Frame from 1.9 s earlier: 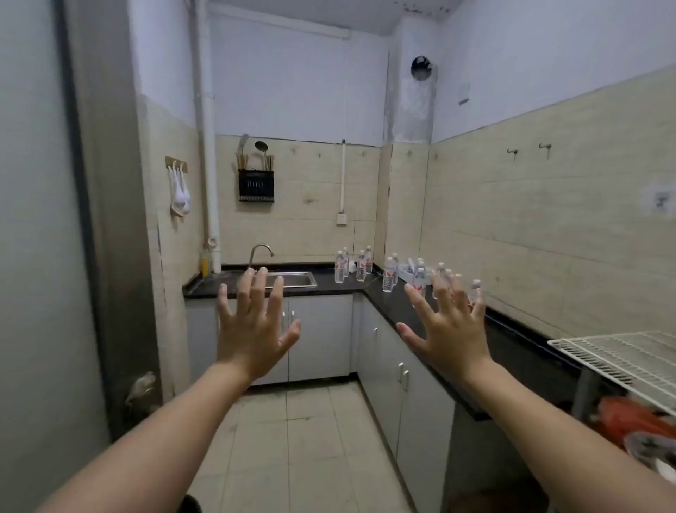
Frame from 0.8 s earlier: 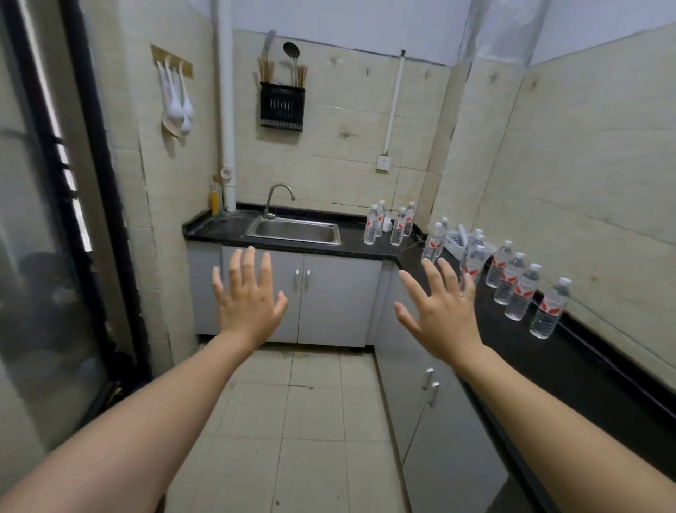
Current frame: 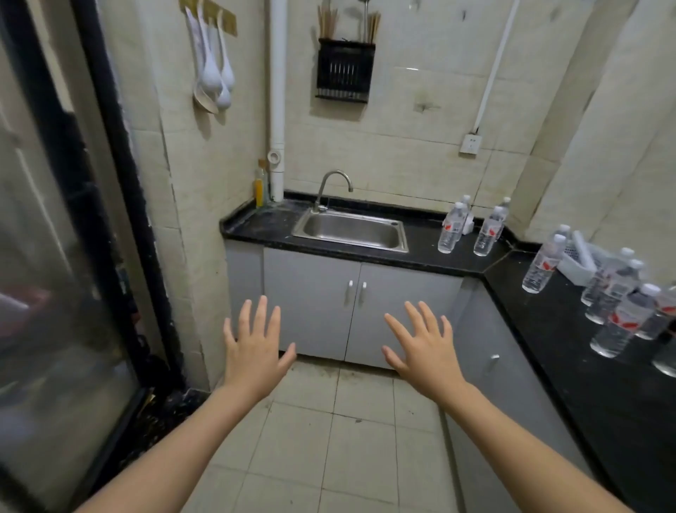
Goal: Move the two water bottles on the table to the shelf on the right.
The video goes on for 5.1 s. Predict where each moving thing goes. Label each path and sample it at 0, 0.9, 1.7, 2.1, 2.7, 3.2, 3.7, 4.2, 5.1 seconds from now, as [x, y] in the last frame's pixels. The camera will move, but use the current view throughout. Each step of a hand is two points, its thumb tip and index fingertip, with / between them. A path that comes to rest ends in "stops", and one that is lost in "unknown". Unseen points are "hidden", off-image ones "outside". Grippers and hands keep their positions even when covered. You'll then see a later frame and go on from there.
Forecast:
clear water bottle with red label: [450, 228] [450, 228] [450, 228] [450, 228] [450, 228] [452, 227] [454, 229] [486, 247] [530, 340]
clear water bottle with red label: [488, 232] [488, 232] [488, 232] [488, 232] [488, 232] [488, 232] [493, 236] [512, 253] [544, 379]
left hand: [292, 349]/[272, 324] [397, 275]/[386, 264] [398, 247]/[391, 241] [433, 231]/[423, 223] [458, 226]/[446, 208] [460, 222]/[458, 210] [462, 224]/[452, 216] [486, 240]/[486, 232] [541, 330]/[561, 321]
right hand: [385, 352]/[393, 329] [449, 280]/[453, 280] [449, 255]/[457, 253] [475, 241]/[483, 240] [482, 232]/[501, 228] [482, 225]/[497, 221] [486, 229]/[504, 229] [508, 246]/[526, 245] [545, 358]/[577, 387]

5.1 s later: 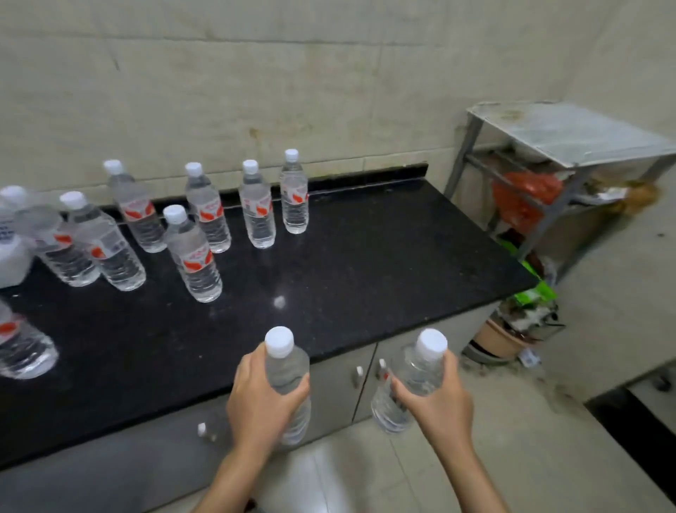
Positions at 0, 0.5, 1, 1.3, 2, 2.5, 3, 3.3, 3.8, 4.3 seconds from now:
clear water bottle with red label: [287, 386] [422, 295] [529, 273] [618, 276] outside [653, 102] [609, 84] [599, 88] [561, 86] [549, 82]
clear water bottle with red label: [408, 382] [525, 333] [651, 335] outside outside outside outside outside [613, 65] [590, 74]
left hand: [308, 373]/[275, 339] [446, 282]/[426, 255] [563, 254]/[539, 239] outside/[637, 238] outside outside outside/[665, 36] [664, 58]/[642, 47] [614, 57]/[600, 44] [598, 52]/[579, 39]
right hand: [386, 377]/[422, 347] [509, 320]/[548, 309] [638, 321]/outside outside outside outside outside outside [621, 49]/[633, 38] [595, 56]/[606, 49]

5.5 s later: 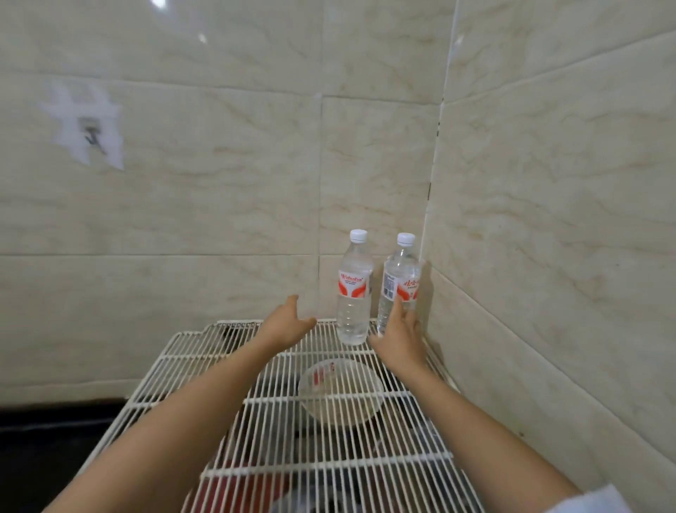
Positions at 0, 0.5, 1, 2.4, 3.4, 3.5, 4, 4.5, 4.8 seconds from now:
left hand: [316, 317]/[294, 293] [68, 417]/[59, 397] unknown
right hand: [368, 334]/[399, 289] [218, 394]/[231, 339] outside unknown

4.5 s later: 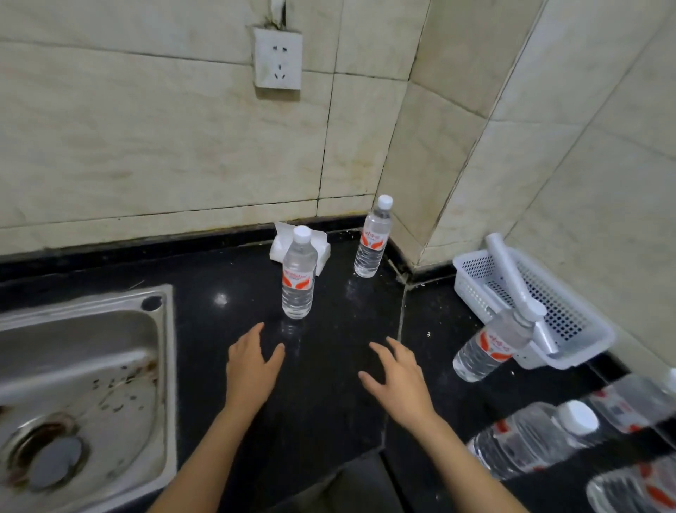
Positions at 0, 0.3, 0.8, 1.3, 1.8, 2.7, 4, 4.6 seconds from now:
clear water bottle with red label: [299, 274] [299, 274] [307, 271] [304, 268] [302, 274] outside hidden hidden
clear water bottle with red label: [373, 238] [373, 238] [375, 239] [377, 243] [377, 292] outside hidden hidden
left hand: [280, 345]/[259, 322] [309, 282]/[280, 252] [319, 263]/[300, 244] [320, 254]/[300, 243] [320, 264]/[302, 248] outside unknown
right hand: [359, 368]/[370, 336] [350, 305]/[368, 285] [361, 235]/[387, 223] [361, 229]/[385, 220] [362, 276]/[389, 259] outside unknown

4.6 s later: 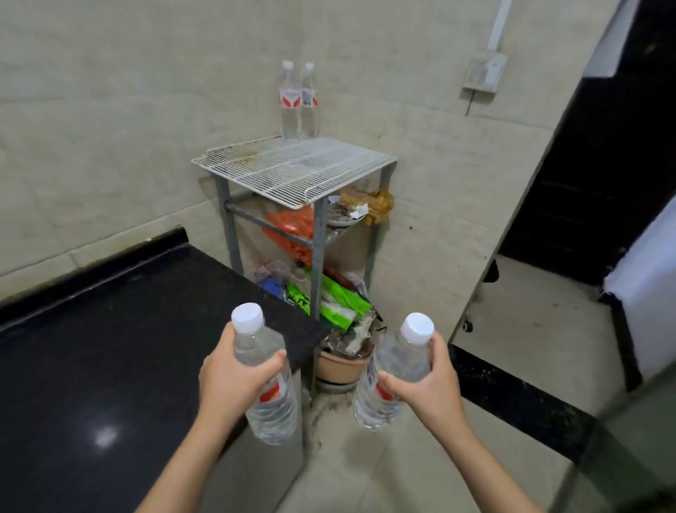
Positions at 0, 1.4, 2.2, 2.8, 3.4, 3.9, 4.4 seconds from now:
clear water bottle with red label: [264, 376] [365, 123] [313, 110] [315, 101] [312, 109] stops
clear water bottle with red label: [392, 372] [422, 136] [332, 109] stops
left hand: [284, 354]/[266, 335] [378, 106]/[364, 95] [319, 88]/[307, 80] [325, 80]/[309, 72] [326, 83]/[302, 87] [295, 114]/[269, 123] [255, 185]/[220, 190]
right hand: [374, 377]/[411, 326] [418, 127]/[432, 100] [328, 97]/[336, 78] [325, 92]/[326, 85] [325, 95]/[322, 85] [329, 116]/[330, 93] [278, 167]/[257, 143]

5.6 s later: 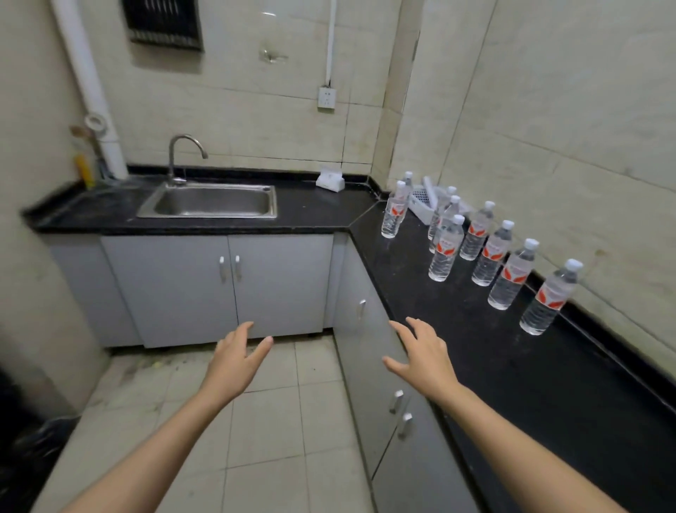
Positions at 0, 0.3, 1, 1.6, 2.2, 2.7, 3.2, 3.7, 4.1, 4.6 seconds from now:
clear water bottle with red label: [394, 210] [394, 210] [394, 210] [394, 210] [394, 210] [394, 211] [414, 216] [416, 224] [412, 228] [390, 239]
clear water bottle with red label: [405, 190] [405, 190] [405, 190] [405, 190] [405, 190] [405, 190] [405, 190] [401, 195] [390, 198] [381, 207]
left hand: [268, 337]/[251, 320] [298, 285]/[281, 273] [241, 253]/[228, 251] [261, 244]/[252, 246] [328, 202]/[323, 202] [369, 196]/[367, 197] [392, 197]/[392, 190] [403, 196]/[409, 187] [393, 198]/[400, 191] [381, 202]/[395, 205]
right hand: [382, 353]/[391, 315] [391, 306]/[401, 279] [316, 260]/[324, 244] [311, 250]/[323, 242] [381, 208]/[401, 203] [385, 202]/[404, 196] [406, 203]/[426, 203] [407, 211]/[428, 212] [401, 214]/[419, 219] [386, 223]/[405, 228]

